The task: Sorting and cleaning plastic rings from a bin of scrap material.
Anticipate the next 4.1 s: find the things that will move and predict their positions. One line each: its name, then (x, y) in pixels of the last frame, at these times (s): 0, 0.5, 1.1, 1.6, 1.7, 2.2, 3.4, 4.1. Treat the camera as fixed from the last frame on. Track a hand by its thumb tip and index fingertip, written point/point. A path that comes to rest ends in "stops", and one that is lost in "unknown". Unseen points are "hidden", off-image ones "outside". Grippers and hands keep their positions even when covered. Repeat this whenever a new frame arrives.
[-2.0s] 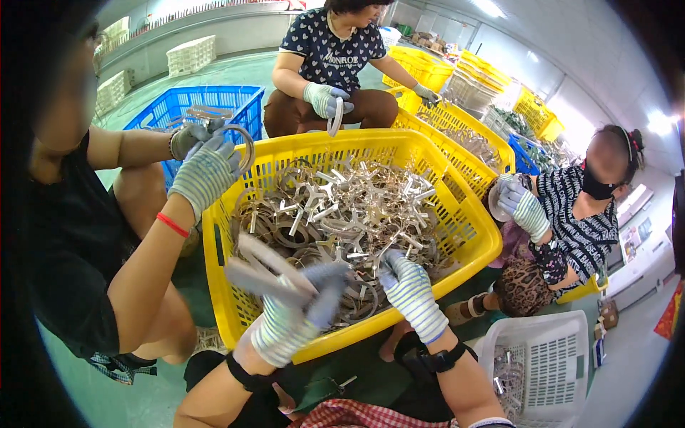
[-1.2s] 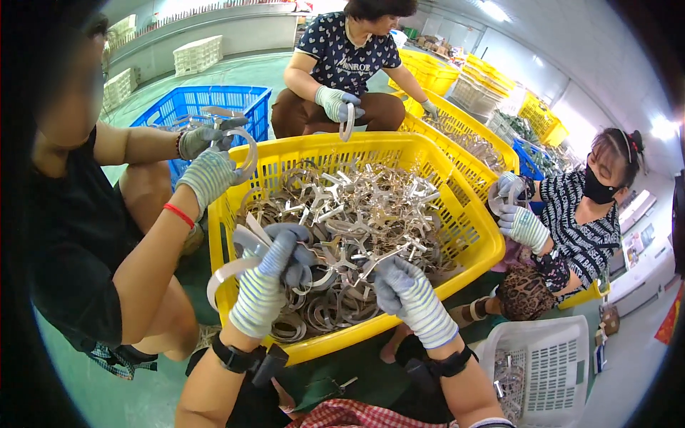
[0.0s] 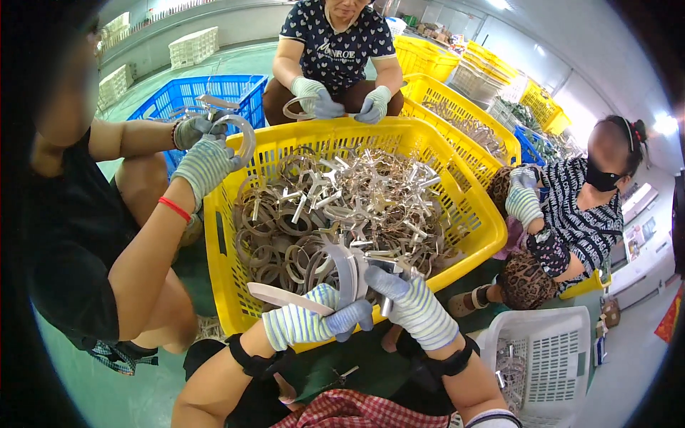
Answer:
bunch of grey and pale pink plastic rings: (319, 284) (268, 294) (216, 249) (218, 247) (218, 255) (235, 275) (262, 293) (256, 286)
three-pronged metal wire ring holder: (387, 276) (419, 263) (370, 271) (382, 268) (376, 271) (385, 266) (379, 248) (365, 255)
left hand: (364, 310)/(366, 323) (336, 287)/(348, 277) (282, 223)/(298, 223) (291, 229)/(302, 229) (295, 234)/(304, 233) (317, 282)/(319, 256) (353, 297)/(334, 225) (341, 275)/(314, 209)
right hand: (374, 265)/(358, 268) (415, 243)/(398, 246) (378, 288)/(377, 269) (397, 278)/(395, 262) (390, 282)/(390, 266) (395, 278)/(398, 265) (393, 261)/(370, 282) (379, 264)/(360, 274)

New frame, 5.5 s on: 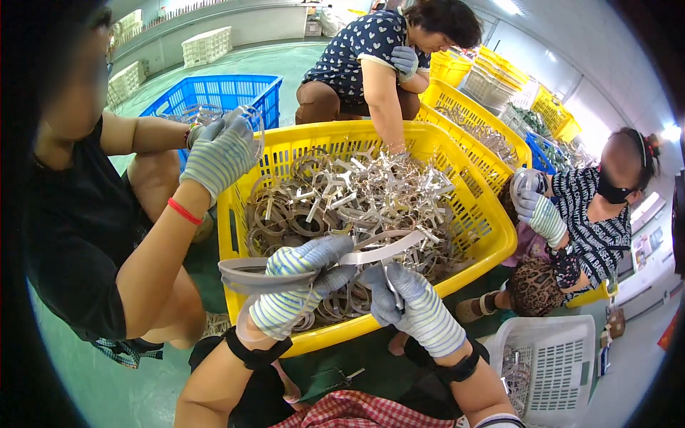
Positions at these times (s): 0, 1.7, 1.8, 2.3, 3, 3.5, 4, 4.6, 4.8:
bunch of grey and pale pink plastic rings: (262, 278) (267, 287) (259, 282) (234, 259) (239, 273) (239, 269) (258, 288) (255, 290) (258, 295)
three-pronged metal wire ring holder: (387, 267) (442, 263) (438, 253) (384, 266) (409, 265) (413, 248) (394, 255) (392, 252) (385, 250)
left hand: (352, 277)/(351, 241) (350, 286)/(360, 279) (341, 266)/(344, 258) (308, 230)/(319, 227) (324, 276)/(320, 254) (314, 245)/(314, 203) (340, 270)/(346, 247) (330, 250)/(333, 230) (334, 259)/(343, 241)
right hand: (399, 264)/(369, 283) (417, 272)/(415, 260) (415, 269)/(415, 260) (398, 286)/(398, 268) (417, 280)/(407, 272) (430, 259)/(419, 273) (409, 260)/(401, 271) (411, 259)/(392, 278) (406, 262)/(391, 276)

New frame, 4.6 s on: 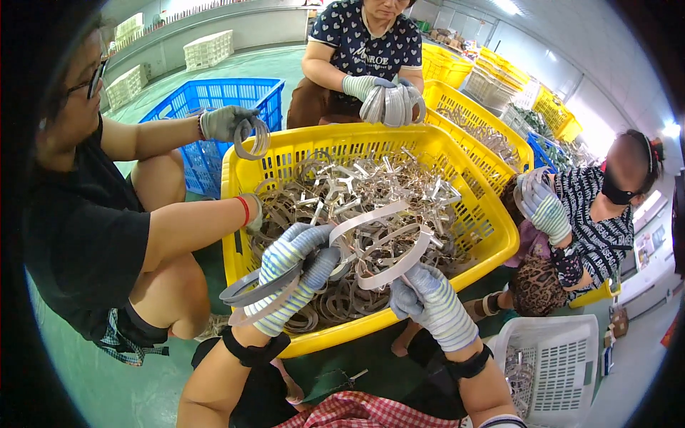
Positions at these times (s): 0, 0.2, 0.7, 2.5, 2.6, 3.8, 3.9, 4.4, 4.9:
bunch of grey and pale pink plastic rings: (258, 294) (261, 299) (264, 294) (247, 260) (243, 258) (258, 285) (261, 289) (246, 290) (240, 278)
three-pronged metal wire ring holder: (394, 255) (386, 254) (390, 254) (432, 259) (425, 260) (401, 255) (403, 254) (404, 266) (570, 243)
left hand: (332, 254)/(334, 234) (336, 263)/(345, 244) (336, 259)/(334, 229) (324, 246)/(334, 237) (308, 226)/(321, 220) (335, 268)/(340, 244) (341, 269)/(349, 243) (319, 253)/(319, 222) (313, 240)/(317, 212)
right hand: (412, 262)/(394, 281) (407, 265)/(393, 279) (400, 271)/(388, 281) (418, 274)/(415, 262) (414, 282)/(413, 262) (417, 279)/(407, 277) (420, 278)/(410, 279) (432, 287)/(411, 304) (564, 289)/(534, 287)

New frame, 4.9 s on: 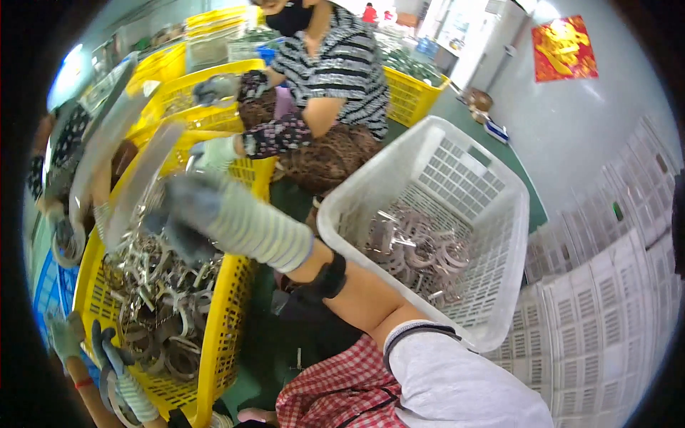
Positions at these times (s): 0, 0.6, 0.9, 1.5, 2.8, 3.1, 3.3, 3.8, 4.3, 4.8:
bunch of grey and pale pink plastic rings: (116, 398) (120, 376) (129, 373) (119, 389) (124, 379) (125, 376) (125, 375) (130, 375) (151, 354) (148, 336)
three-pronged metal wire ring holder: (126, 171) (454, 213) (440, 243) hidden hidden hidden hidden hidden hidden hidden
three-pronged metal wire ring holder: hidden hidden hidden hidden (192, 279) (188, 283) (189, 289) (171, 280) (169, 284) (161, 295)
left hand: (110, 338)/(101, 318) (130, 311)/(121, 296) (144, 300)/(137, 285) (114, 338)/(111, 322) (124, 330)/(125, 315) (126, 329)/(126, 314) (127, 328)/(128, 313) (133, 333)/(129, 320) (163, 323)/(157, 314) (173, 309)/(176, 303)
right hand: (173, 197)/(163, 226) (446, 213)/(443, 222) (443, 244)/(445, 244) (318, 88)/(271, 96) (200, 285)/(201, 277) (193, 287)/(190, 282) (194, 295)/(193, 293) (173, 281)/(174, 281) (146, 249)/(150, 255) (141, 256)/(144, 266)

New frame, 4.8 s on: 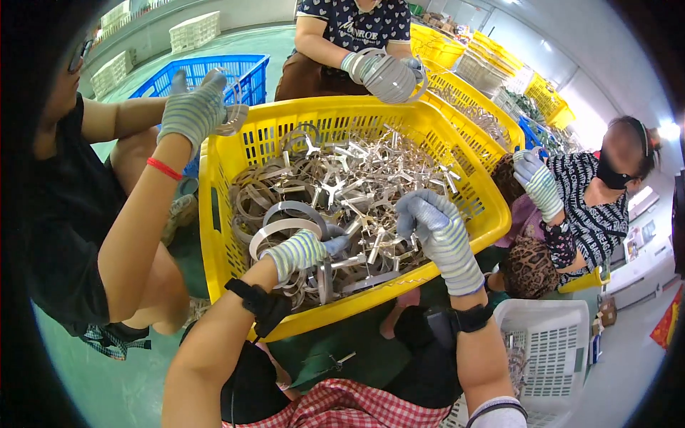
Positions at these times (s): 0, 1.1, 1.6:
bunch of grey and pale pink plastic rings: (287, 227) (260, 221) (297, 257)
three-pronged metal wire ring holder: (383, 241) (371, 241) (408, 234)
left hand: (347, 244)/(346, 239) (319, 203)/(329, 223) (361, 278)/(370, 267)
right hand: (415, 200)/(401, 207) (387, 239)/(393, 233) (365, 242)/(349, 236)

